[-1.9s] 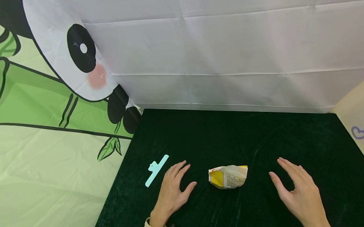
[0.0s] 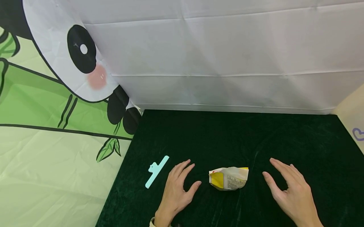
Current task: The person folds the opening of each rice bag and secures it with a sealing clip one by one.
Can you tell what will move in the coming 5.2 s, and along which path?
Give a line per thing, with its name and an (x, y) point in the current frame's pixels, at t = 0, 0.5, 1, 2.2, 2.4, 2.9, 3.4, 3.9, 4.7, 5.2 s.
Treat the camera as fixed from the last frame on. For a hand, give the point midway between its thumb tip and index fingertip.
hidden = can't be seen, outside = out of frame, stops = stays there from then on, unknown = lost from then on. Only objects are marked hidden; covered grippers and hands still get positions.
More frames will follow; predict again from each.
left hand: (193, 172) (195, 171) (197, 169) (204, 166) (205, 167) (207, 167) unknown
right hand: (261, 165) (260, 165) (258, 162) (252, 160) (250, 161) (248, 161) stops

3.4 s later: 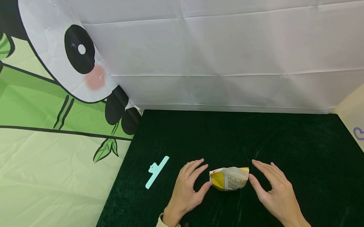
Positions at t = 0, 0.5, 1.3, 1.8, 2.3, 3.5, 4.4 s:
right hand: (245, 167) (245, 167) (244, 167) (244, 167) (239, 168) (228, 177) (224, 178)

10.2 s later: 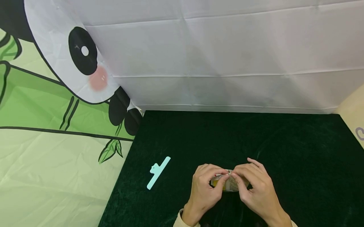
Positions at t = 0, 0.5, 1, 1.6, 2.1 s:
yellow and white rice bag: (230, 182) (230, 181) (224, 188) (223, 187) (229, 185)
left hand: (223, 173) (222, 172) (217, 177) (216, 177) (222, 176)
right hand: (226, 174) (226, 174) (219, 180) (219, 179) (225, 178)

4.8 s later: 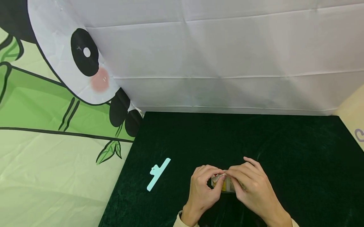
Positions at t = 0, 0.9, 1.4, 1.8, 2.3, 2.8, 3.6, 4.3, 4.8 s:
right hand: (223, 176) (220, 180) (220, 181) (219, 181) (217, 181) (219, 181) (221, 176) stops

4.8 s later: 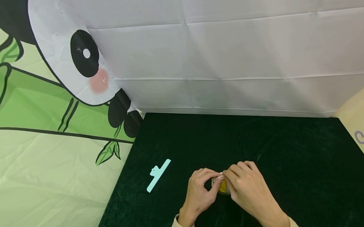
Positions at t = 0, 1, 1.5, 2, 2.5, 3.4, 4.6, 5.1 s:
yellow and white rice bag: (226, 185) (227, 183) (223, 187) (223, 187) (222, 188) stops
left hand: (217, 176) (217, 175) (214, 178) (213, 178) (213, 178) (210, 179) (209, 178) (211, 176)
right hand: (220, 177) (221, 177) (218, 180) (217, 180) (216, 179) (215, 182) (212, 181) (214, 179)

